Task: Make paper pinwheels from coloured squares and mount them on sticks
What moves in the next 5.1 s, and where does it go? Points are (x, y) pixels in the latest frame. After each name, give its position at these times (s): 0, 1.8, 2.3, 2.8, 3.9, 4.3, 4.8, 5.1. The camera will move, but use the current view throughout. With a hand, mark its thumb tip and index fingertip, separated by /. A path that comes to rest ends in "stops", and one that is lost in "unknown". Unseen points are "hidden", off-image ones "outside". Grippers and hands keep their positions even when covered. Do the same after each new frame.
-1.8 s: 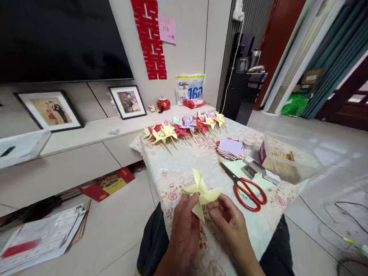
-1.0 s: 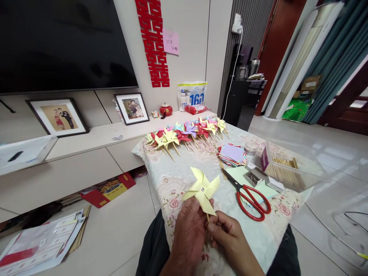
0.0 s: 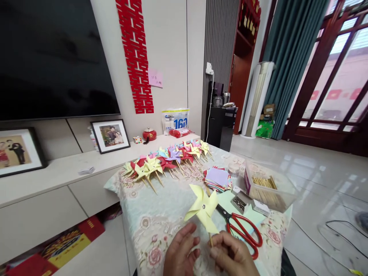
yellow paper pinwheel on a stick: (204, 206) (202, 148) stops
right hand: (209, 250)/(209, 255) (206, 162)/(207, 161) (207, 160)/(209, 159) (201, 186)/(196, 188) (221, 179)/(219, 176) (220, 187)/(218, 180) (221, 181)/(219, 182) (224, 179)/(222, 184)

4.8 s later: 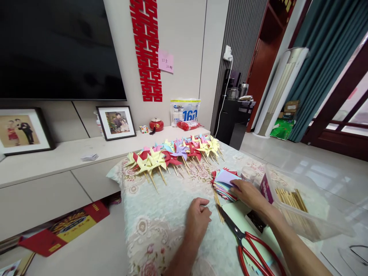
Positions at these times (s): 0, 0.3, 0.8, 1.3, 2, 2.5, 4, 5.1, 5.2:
yellow paper pinwheel on a stick: (214, 144) (214, 144) (214, 144) (214, 144) (213, 146) hidden (191, 154) stops
purple paper square: (227, 178) (226, 178) (226, 191) (226, 186) (226, 187) (226, 187) (226, 187) (223, 192) (217, 190)
right hand: (233, 188)/(230, 189) (237, 186)/(234, 191) (238, 190)/(232, 189) (234, 196)/(232, 198) (214, 159)/(217, 159) unknown

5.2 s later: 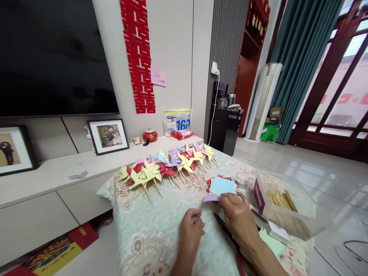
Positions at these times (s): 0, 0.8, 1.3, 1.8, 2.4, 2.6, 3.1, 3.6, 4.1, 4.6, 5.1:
purple paper square: (212, 198) outside outside outside (198, 275) (199, 275) (196, 272) outside outside outside (201, 275)
left hand: (202, 219)/(201, 214) outside outside/(193, 274) outside/(188, 257) outside/(188, 260) outside/(192, 264) outside outside outside outside outside
right hand: (227, 204)/(218, 205) outside outside outside/(208, 260) outside/(205, 261) outside outside outside outside outside outside

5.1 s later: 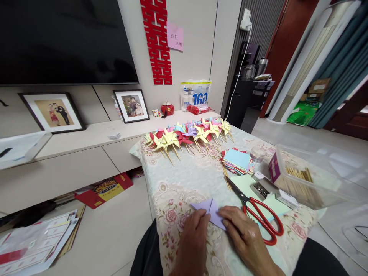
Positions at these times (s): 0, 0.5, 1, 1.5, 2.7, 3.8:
purple paper square: (210, 211) (211, 217) (218, 228) (212, 226) (209, 220) (207, 219)
left hand: (199, 225)/(210, 216) (202, 218)/(209, 221) (206, 224)/(211, 227) (203, 234)/(209, 233) (203, 228)/(203, 217) (211, 256)/(210, 231)
right hand: (228, 220)/(217, 215) (230, 220)/(219, 213) (229, 225)/(215, 219) (224, 232)/(214, 233) (219, 219)/(210, 215) (221, 244)/(208, 232)

